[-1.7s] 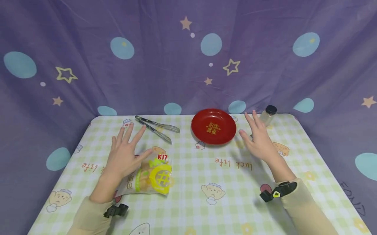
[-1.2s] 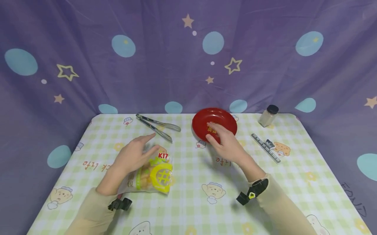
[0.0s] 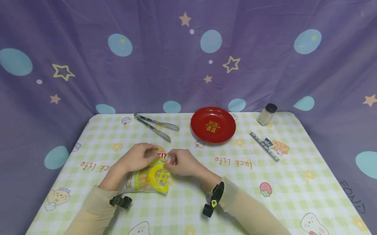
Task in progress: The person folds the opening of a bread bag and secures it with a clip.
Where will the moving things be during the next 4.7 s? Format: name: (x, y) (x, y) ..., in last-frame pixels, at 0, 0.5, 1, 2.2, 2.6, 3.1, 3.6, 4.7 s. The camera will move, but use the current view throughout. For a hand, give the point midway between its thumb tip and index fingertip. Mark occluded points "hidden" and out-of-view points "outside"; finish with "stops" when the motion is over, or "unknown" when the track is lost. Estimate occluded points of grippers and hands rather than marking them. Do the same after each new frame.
left hand: (155, 152) (150, 153) (148, 153) (150, 158) (149, 157) (146, 154) stops
right hand: (161, 161) (162, 164) (161, 164) (161, 168) stops

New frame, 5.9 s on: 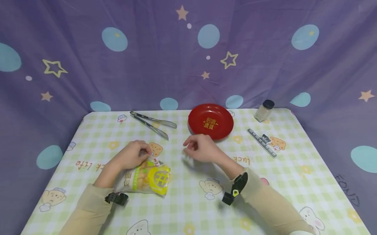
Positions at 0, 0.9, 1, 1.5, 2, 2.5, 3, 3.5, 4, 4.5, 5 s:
black piano-key bag clip: (262, 142) (262, 142) (262, 142) (262, 142) (263, 143) (263, 139) (248, 133) (225, 140) (202, 152) (187, 160) (183, 165)
right hand: (180, 149) (251, 120) (253, 121) (260, 130) (260, 138) (259, 134) (245, 126) (220, 134) (196, 145) (182, 153) (178, 156)

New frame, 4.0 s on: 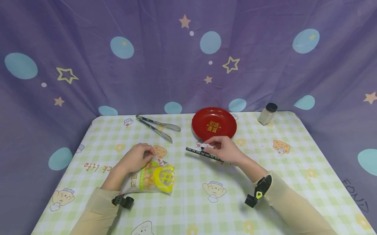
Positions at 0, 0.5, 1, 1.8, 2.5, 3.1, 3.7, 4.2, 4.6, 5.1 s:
black piano-key bag clip: (204, 154) (190, 162) (186, 167) (181, 170) (180, 170) (180, 170) (179, 171) (175, 169) (173, 168) (171, 168)
left hand: (150, 156) (150, 156) (150, 156) (150, 157) (147, 156) (145, 176) stops
right hand: (199, 148) (186, 155) (182, 159) (176, 163) (175, 162) (176, 163) (176, 165) (172, 164) (170, 162) (168, 161)

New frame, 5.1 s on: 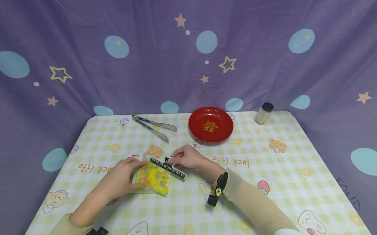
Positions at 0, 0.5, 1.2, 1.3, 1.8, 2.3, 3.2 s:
black piano-key bag clip: (167, 168) (166, 166) (163, 164) (163, 163) (161, 163) (160, 162) (156, 160)
right hand: (164, 161) (163, 160) (160, 158) (160, 158) (160, 157) (158, 157) (154, 154)

